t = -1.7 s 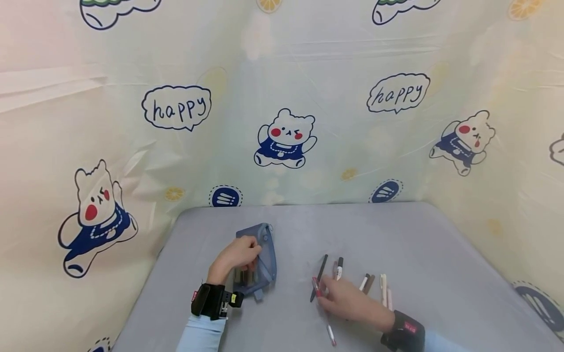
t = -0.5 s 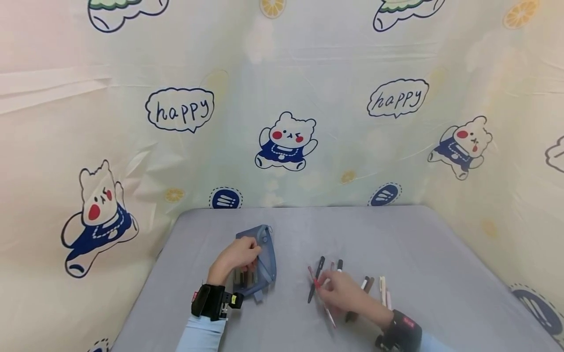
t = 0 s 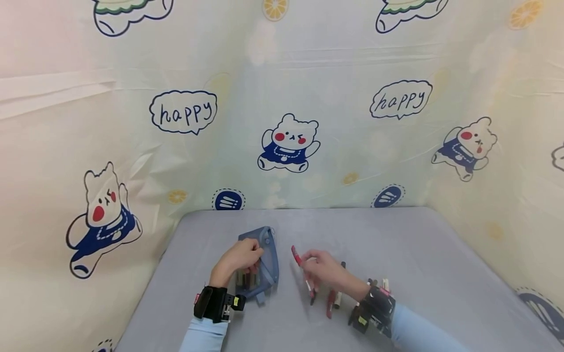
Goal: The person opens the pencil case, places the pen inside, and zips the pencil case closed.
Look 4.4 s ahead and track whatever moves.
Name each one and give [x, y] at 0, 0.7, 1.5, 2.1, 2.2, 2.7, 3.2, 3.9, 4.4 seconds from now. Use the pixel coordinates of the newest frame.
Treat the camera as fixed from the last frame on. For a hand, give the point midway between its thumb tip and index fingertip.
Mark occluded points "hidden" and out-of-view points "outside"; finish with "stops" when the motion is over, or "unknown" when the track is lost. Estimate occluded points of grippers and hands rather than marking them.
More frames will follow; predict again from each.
clear pen with red cap: [303, 272] [275, 255] hidden hidden hidden hidden hidden hidden hidden
slim black pen: [316, 289] [316, 289] [316, 289] [316, 289] [316, 289] [318, 280] stops
right hand: [293, 266] [266, 250] [288, 252] [309, 260] [313, 262] [315, 270] [313, 272] [308, 271] [308, 270]

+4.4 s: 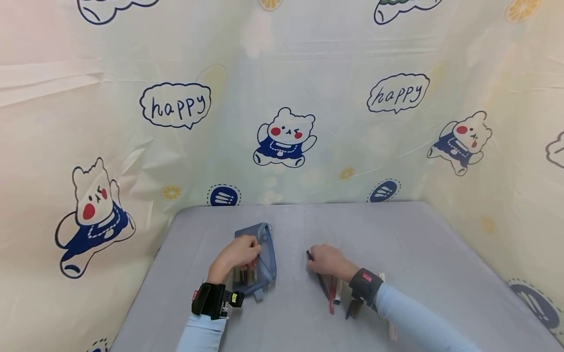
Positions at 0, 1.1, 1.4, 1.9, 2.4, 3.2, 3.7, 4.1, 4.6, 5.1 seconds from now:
slim black pen: [319, 275] [302, 256] [298, 252] [285, 249] [278, 249] [262, 247] stops
right hand: [304, 265] [287, 246] [283, 242] [270, 240] [264, 242] [258, 243] [269, 245] [279, 246] [290, 253] [304, 256]

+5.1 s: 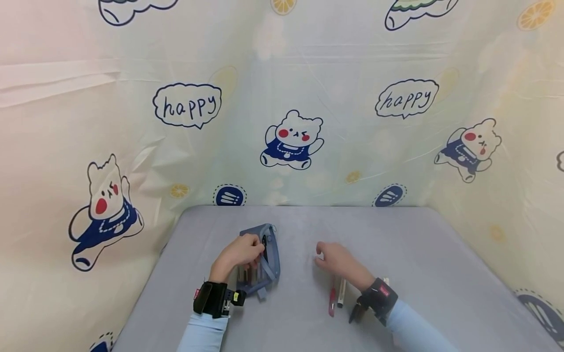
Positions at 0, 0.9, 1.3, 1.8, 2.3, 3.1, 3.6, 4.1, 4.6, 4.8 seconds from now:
red pen: [333, 291] [333, 291] [335, 291] [333, 290] [330, 282] [312, 261] [292, 255] [276, 253] [270, 253] hidden
right hand: [309, 258] [322, 270] [321, 273] [319, 270] [317, 261] [299, 246] [281, 241] [265, 237] [260, 237] [258, 237]

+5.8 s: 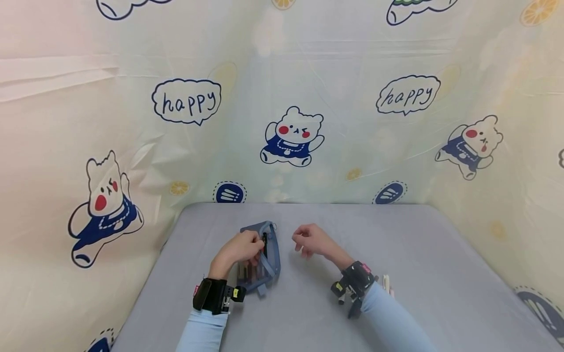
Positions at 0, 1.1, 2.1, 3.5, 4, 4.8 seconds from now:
white marker with black cap: [341, 300] [341, 300] [344, 284] [336, 265] [319, 252] [296, 249]
right hand: [285, 240] [317, 258] [332, 265] [321, 256] [304, 245] [280, 242]

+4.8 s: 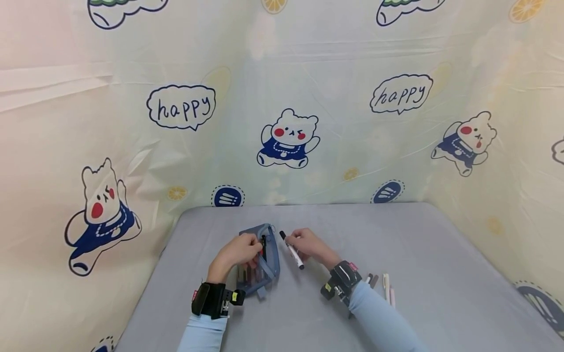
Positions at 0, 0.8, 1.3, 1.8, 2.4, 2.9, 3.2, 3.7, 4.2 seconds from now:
white marker with black cap: [292, 250] [280, 250] [266, 249] hidden hidden hidden hidden hidden hidden
right hand: [279, 244] [266, 244] [259, 243] [268, 245] [289, 252] [312, 256] [321, 260] [342, 271] [358, 276]

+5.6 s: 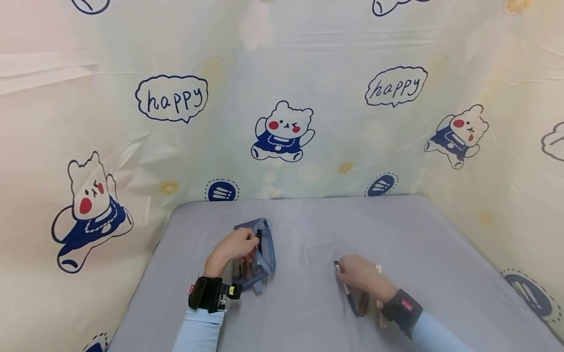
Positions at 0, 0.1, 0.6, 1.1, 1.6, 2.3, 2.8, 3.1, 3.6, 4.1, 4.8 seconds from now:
white pen with dark grip: [346, 289] [345, 289] [333, 280] [319, 260] [307, 246] [287, 240] [276, 240] [268, 241] [261, 240] hidden hidden
right hand: [333, 276] [331, 277] [324, 267] [307, 249] [293, 240] [272, 235] [261, 236] [255, 237] [250, 237] [248, 237] [264, 240]

